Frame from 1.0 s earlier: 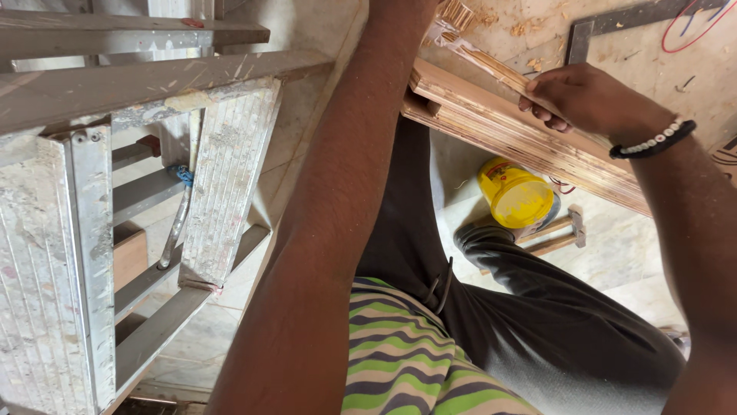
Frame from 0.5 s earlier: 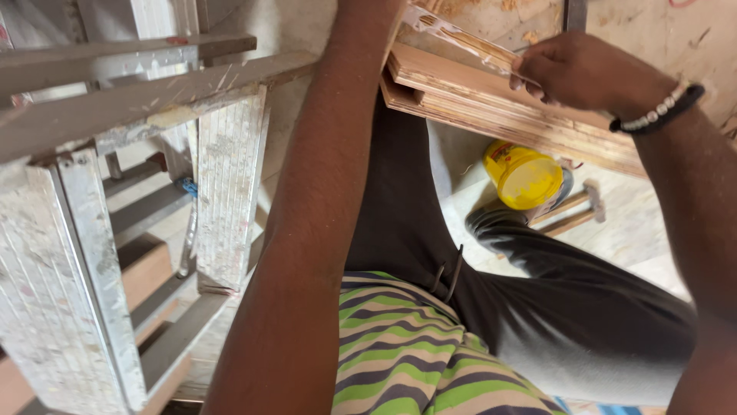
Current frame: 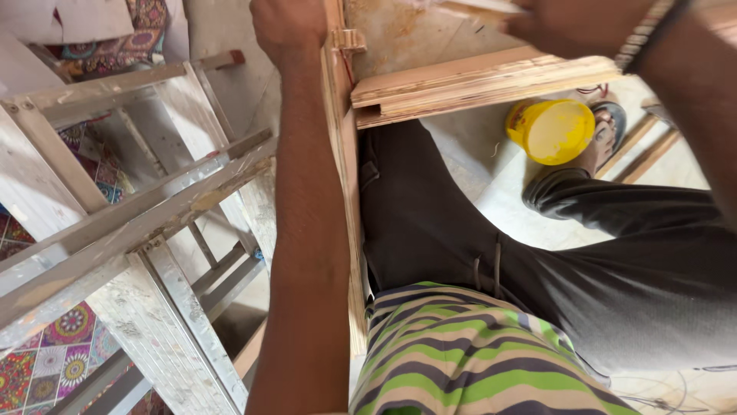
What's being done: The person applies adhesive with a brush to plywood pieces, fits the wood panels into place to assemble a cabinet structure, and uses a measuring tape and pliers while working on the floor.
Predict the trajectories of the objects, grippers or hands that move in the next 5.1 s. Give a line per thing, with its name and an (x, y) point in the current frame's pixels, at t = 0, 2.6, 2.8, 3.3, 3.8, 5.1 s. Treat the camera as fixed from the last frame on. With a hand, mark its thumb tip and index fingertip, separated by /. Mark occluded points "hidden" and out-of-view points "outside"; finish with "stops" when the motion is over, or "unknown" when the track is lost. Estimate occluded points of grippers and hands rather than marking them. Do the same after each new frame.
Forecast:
long wooden glue stick: (564, 23) outside outside outside (705, 146) outside
plywood panel with protruding strip: (343, 115) (350, 98) (338, 107) (327, 94) (329, 105) hidden
right hand: (526, 36)/(528, 16) (618, 2)/outside outside (602, 140)/(615, 126) (587, 113)/(578, 102) outside

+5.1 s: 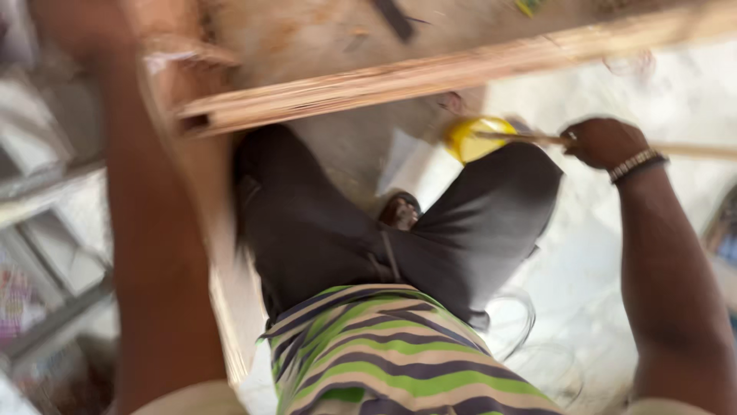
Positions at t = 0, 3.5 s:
long wooden glue stick: (651, 148) (387, 47)
right hand: (565, 153)/(564, 139) (332, 63)/(335, 46)

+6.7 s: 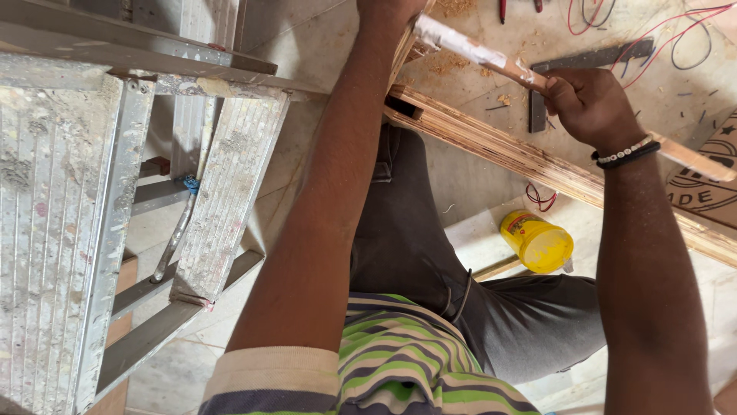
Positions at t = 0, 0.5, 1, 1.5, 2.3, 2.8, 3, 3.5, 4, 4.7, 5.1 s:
long wooden glue stick: (593, 110) (651, 164) (693, 399) (619, 356) hidden hidden hidden hidden hidden (605, 355) (605, 355)
plywood panel with grooved end: (564, 176) (564, 176) (564, 176) (564, 176) (586, 183) (577, 179) (585, 175) (595, 167) (589, 160) (593, 177) (590, 169)
plywood panel with protruding strip: hidden hidden hidden (378, 19) (373, 42) (375, 48) (378, 53) (389, 41) (384, 25) (383, 37) (383, 37)
right hand: (549, 80)/(549, 104) (641, 147)/(623, 169) (670, 359)/(663, 344) (563, 276)/(565, 266) (538, 184)/(564, 135) (538, 167)/(563, 135) (557, 165)/(581, 141) (567, 159)/(594, 133) (562, 150)/(587, 108) (595, 171)/(630, 142) (597, 163)/(628, 139)

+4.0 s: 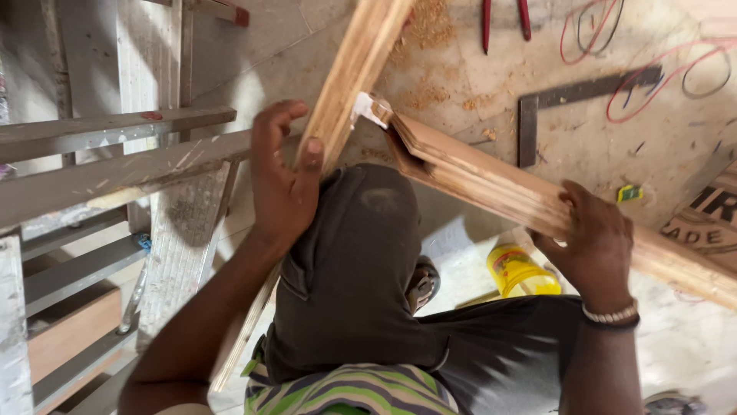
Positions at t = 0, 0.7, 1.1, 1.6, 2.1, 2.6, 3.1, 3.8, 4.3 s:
plywood panel with grooved end: (576, 225) (589, 229) (587, 218) (565, 212) (564, 207) (575, 207) (590, 214) (569, 202) (567, 199)
left hand: (322, 139)/(312, 109) (531, 236)/(555, 200) (529, 221)/(555, 188) (546, 203)/(562, 184) (558, 205)/(561, 188) (552, 195)/(552, 166) (532, 185)/(537, 168) (540, 215)/(537, 173) (539, 209)/(536, 171)
right hand: (536, 232)/(562, 193) (575, 250)/(614, 223) (578, 240)/(613, 218) (648, 360)/(655, 343) (524, 336)/(518, 324) (542, 225)/(558, 173) (540, 217)/(551, 182) (518, 183)/(523, 162) (523, 178)/(530, 170)

